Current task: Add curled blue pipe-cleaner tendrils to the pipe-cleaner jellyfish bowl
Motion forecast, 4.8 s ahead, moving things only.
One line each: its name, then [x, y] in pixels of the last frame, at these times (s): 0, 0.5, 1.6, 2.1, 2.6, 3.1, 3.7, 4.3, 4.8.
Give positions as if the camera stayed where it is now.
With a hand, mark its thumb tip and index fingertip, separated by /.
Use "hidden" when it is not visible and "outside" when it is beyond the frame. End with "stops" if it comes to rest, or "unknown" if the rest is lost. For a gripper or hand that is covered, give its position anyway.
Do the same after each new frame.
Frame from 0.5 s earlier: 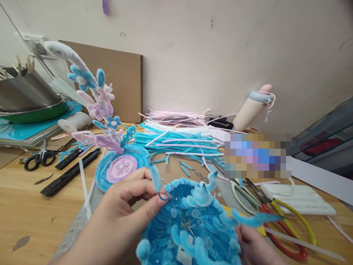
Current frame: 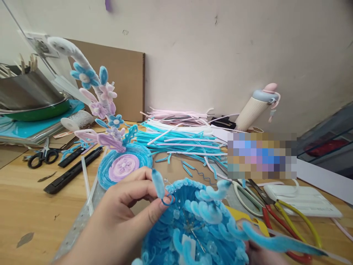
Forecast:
blue pipe-cleaner jellyfish bowl: [193, 232] [183, 217] [181, 210] stops
curled blue pipe-cleaner tendril: [164, 193] [162, 172] [160, 170] [157, 168] [152, 169] [158, 169] [160, 168] stops
left hand: [174, 195]/[174, 212] [168, 181]/[167, 186] [169, 179]/[165, 184] [167, 179]/[166, 175] [162, 180]/[157, 176] [167, 180]/[164, 177] [168, 179]/[163, 184] stops

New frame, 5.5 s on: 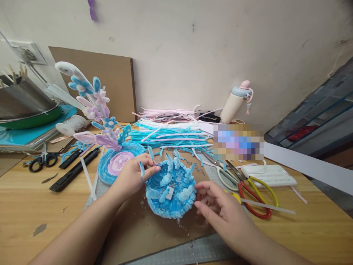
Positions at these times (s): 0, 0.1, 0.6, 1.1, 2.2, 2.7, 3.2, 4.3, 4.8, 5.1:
left hand: [160, 167]/[156, 171] [160, 167]/[156, 171] [160, 167]/[156, 171] [160, 168]/[156, 172] [160, 168]/[156, 172] [161, 169]/[159, 165] [159, 169]/[154, 167] [160, 171]/[155, 174] [161, 174]/[164, 168] [161, 174]/[164, 168]

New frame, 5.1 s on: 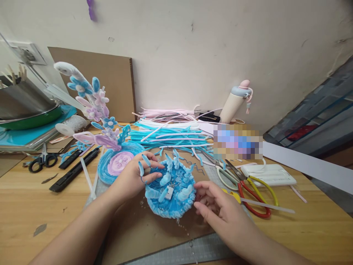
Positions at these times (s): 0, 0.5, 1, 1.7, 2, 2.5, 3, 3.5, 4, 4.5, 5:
curled blue pipe-cleaner tendril: [149, 164] [152, 166] [154, 163] [154, 163] [150, 165] [150, 170] [149, 171] [150, 163] [151, 167] [149, 168] [150, 165]
right hand: [197, 202]/[192, 190] [213, 181]/[207, 173] [159, 150]/[157, 152] [161, 171]/[154, 170] [157, 171]/[154, 171] [155, 171]/[154, 173] [155, 173]/[154, 173] [165, 168]/[161, 165] [161, 174]/[160, 173] stops

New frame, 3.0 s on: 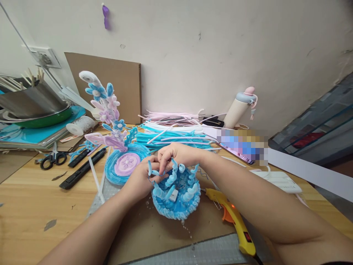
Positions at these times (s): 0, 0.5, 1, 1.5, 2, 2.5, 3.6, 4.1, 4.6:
curled blue pipe-cleaner tendril: [156, 173] [157, 165] [158, 169] [155, 170] [157, 167] [164, 165] [161, 171] [164, 156] [162, 155]
left hand: [168, 174]/[170, 174] [168, 175]/[170, 171] [167, 175]/[168, 175] [164, 174]/[168, 174] [163, 173]/[165, 174] [167, 173]/[165, 176] [163, 172]/[165, 168] [167, 166]/[165, 166] [164, 167]/[162, 166]
right hand: [162, 174]/[160, 175] [171, 170]/[167, 167] [167, 176]/[166, 175] [167, 174]/[165, 175] [165, 176]/[165, 176] [165, 175]/[164, 177] [221, 185]/[211, 189] [225, 188]/[215, 193] [223, 188]/[213, 193]

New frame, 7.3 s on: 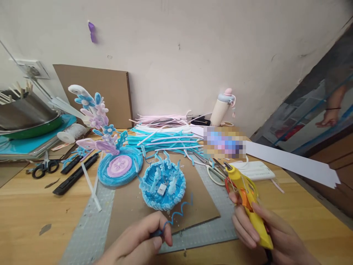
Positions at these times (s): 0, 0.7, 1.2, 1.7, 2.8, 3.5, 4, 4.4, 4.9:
yellow hot glue gun: [247, 197] [243, 195] [228, 197] [223, 201] [244, 227] [227, 218] stops
curled blue pipe-cleaner tendril: [178, 213] [192, 225] [183, 232] [181, 239] [193, 250] [161, 214] [163, 212] stops
left hand: [169, 232]/[170, 250] [176, 227]/[179, 260] [188, 228]/[197, 239] [186, 233]/[195, 244] [195, 246]/[189, 257] [159, 218]/[164, 219] [154, 215]/[160, 214] [151, 217]/[159, 216] [149, 215]/[158, 213]
right hand: [250, 202]/[234, 206] [211, 214]/[213, 201] [196, 217]/[195, 226] [194, 222]/[194, 211] [207, 250]/[205, 250] [232, 225]/[208, 234] [229, 223]/[207, 231] [227, 225]/[210, 237] [226, 225]/[216, 241]

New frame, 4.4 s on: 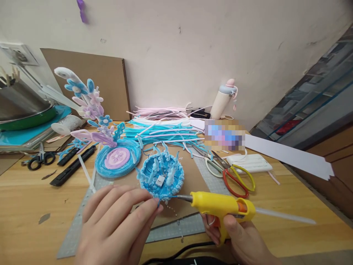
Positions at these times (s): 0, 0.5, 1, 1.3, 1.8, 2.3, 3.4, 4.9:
right hand: [224, 214]/[206, 226] [223, 215]/[212, 229] [227, 214]/[206, 226] [227, 213]/[205, 224] [226, 214]/[204, 223] [226, 214]/[208, 230] [224, 213]/[205, 221] [221, 208]/[207, 219]

